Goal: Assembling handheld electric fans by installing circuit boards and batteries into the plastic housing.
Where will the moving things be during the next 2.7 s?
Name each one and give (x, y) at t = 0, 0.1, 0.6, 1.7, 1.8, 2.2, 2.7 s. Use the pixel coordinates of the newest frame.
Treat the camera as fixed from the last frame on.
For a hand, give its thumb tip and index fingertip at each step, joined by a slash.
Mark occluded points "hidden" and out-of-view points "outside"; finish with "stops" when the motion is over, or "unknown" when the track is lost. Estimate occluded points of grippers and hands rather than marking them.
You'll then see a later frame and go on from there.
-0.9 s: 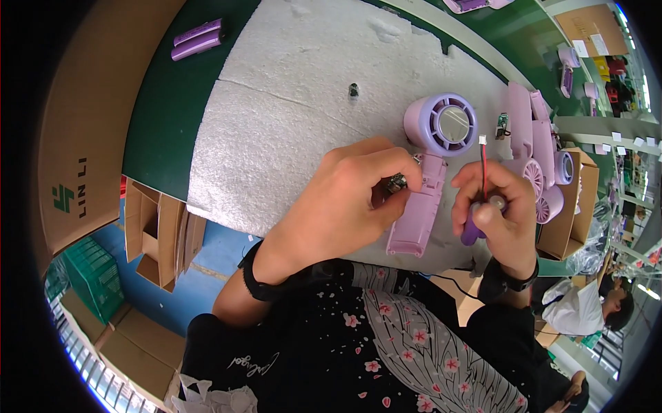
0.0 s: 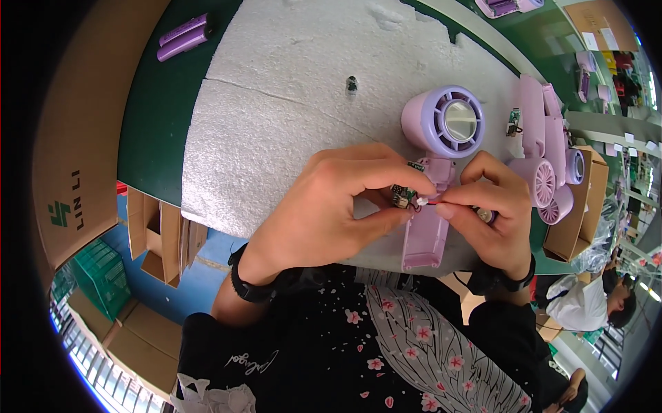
small green circuit board: (404, 195) (406, 194) (412, 193) (436, 188) (436, 188) (440, 189) (437, 175)
purple battery with wire lead: (483, 215) (483, 217) (481, 216) (475, 218) (475, 218) (475, 217) (475, 204)
left hand: (408, 220)/(428, 192) (404, 220)/(429, 189) (404, 219)/(422, 183) (405, 199)/(431, 175) (405, 198)/(431, 175) (405, 200)/(432, 181) (408, 199)/(439, 152)
right hand: (435, 209)/(441, 199) (435, 215)/(438, 204) (434, 215)/(438, 205) (435, 197)/(447, 173) (434, 197)/(447, 171) (433, 198)/(440, 166) (433, 190)/(442, 155)

